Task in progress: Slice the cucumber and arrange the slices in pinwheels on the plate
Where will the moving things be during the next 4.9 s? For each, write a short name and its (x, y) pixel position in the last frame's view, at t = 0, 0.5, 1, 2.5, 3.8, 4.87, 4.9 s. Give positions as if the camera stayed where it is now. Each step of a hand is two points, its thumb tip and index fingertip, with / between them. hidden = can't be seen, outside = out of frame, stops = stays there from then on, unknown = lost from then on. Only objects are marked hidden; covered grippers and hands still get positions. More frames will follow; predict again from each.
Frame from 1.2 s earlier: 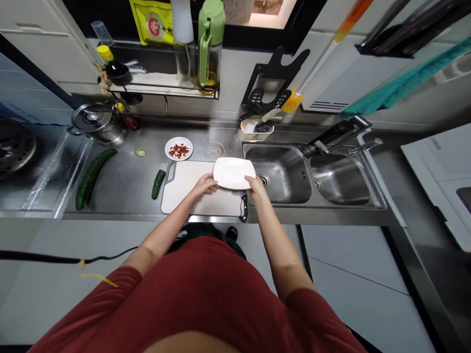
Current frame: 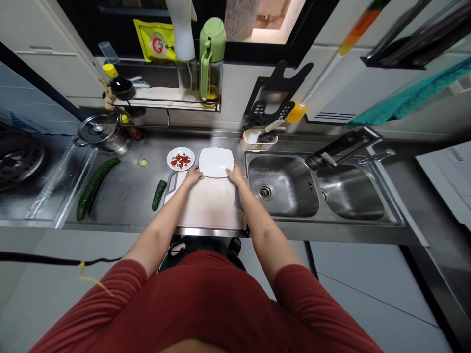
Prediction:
short cucumber piece: (159, 194) (159, 194) (159, 194) (159, 187) (186, 196) (193, 203) (193, 203)
black-handled cleaver: (240, 205) (240, 205) hidden (246, 205) (245, 206) (216, 209) (216, 209)
left hand: (204, 174)/(202, 166) (203, 172)/(201, 165) (203, 171)/(200, 164) (167, 183)/(159, 176) (191, 200)/(188, 191) (200, 203)/(201, 198) (198, 201)/(198, 198)
right hand: (227, 170)/(232, 166) (227, 168)/(232, 164) (228, 168)/(233, 165) (246, 210)/(251, 203) (246, 212)/(251, 206) (222, 213)/(223, 211) (222, 213)/(223, 211)

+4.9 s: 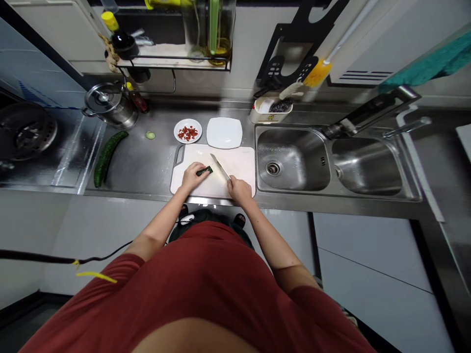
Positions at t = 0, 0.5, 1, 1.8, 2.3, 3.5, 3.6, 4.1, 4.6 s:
black-handled cleaver: (224, 173) (230, 171) (231, 172) (218, 174) (217, 175) (214, 172) stops
left hand: (206, 171)/(206, 169) (183, 141)/(180, 135) unknown
right hand: (229, 182)/(230, 181) (234, 180)/(235, 180) (234, 181)/(234, 180) (223, 183)/(224, 182) (222, 184)/(223, 183) (222, 182)/(220, 181) stops

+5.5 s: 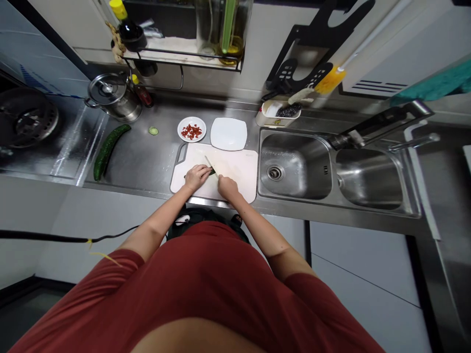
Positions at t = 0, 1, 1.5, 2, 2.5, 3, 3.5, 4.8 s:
black-handled cleaver: (216, 174) (213, 169) (218, 177) (213, 169) (217, 175) (222, 184) (226, 189) (234, 184)
left hand: (209, 172)/(211, 170) (209, 172)/(211, 170) (209, 172)/(212, 170) (209, 172)/(212, 170) (209, 172)/(212, 170) (209, 171)/(212, 169) (209, 171)/(212, 169) (219, 166)/(219, 164)
right hand: (222, 182)/(220, 181) (220, 179)/(218, 178) (225, 187)/(222, 186) (220, 178)/(217, 176) (224, 184)/(221, 182) (227, 191)/(226, 190) (230, 196)/(230, 195) (237, 189)/(239, 179)

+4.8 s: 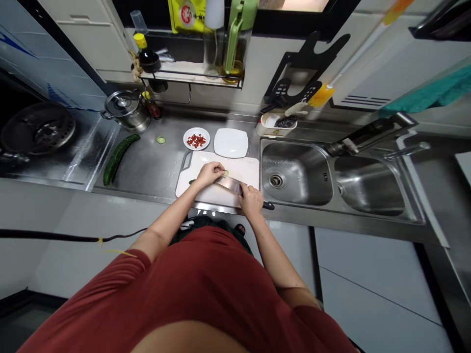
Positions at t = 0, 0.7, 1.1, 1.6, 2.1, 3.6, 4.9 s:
black-handled cleaver: (237, 189) (242, 187) (242, 186) (237, 183) (227, 181) (220, 180) (221, 183)
thin cucumber slice: (225, 174) (197, 155) stops
left hand: (222, 171)/(222, 170) (196, 156)/(196, 154) (195, 155)/(197, 155) (195, 161)/(196, 160) (213, 178)/(214, 176) stops
right hand: (241, 194)/(242, 184) (247, 194)/(248, 187) (247, 194)/(248, 187) (242, 189)/(243, 184) (231, 189)/(232, 186) (225, 188)/(225, 188) (227, 190)/(225, 189)

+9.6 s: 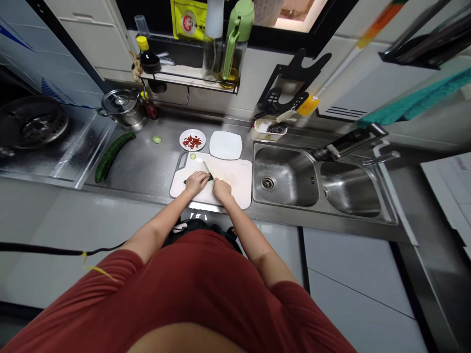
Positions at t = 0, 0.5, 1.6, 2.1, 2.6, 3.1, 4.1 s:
black-handled cleaver: (211, 176) (219, 189) (229, 190) (232, 190) stops
thin cucumber slice: hidden hidden hidden (221, 177) (221, 181) (197, 163) (197, 157)
left hand: (208, 178)/(210, 177) (208, 178)/(210, 177) (208, 177)/(210, 174) (213, 171)/(213, 167) (221, 181)/(221, 179) (197, 163)/(194, 163) (195, 159)/(196, 157)
right hand: (218, 186)/(215, 184) (224, 198)/(223, 196) (234, 198)/(233, 195) (237, 197)/(238, 186) (237, 200)/(237, 190) stops

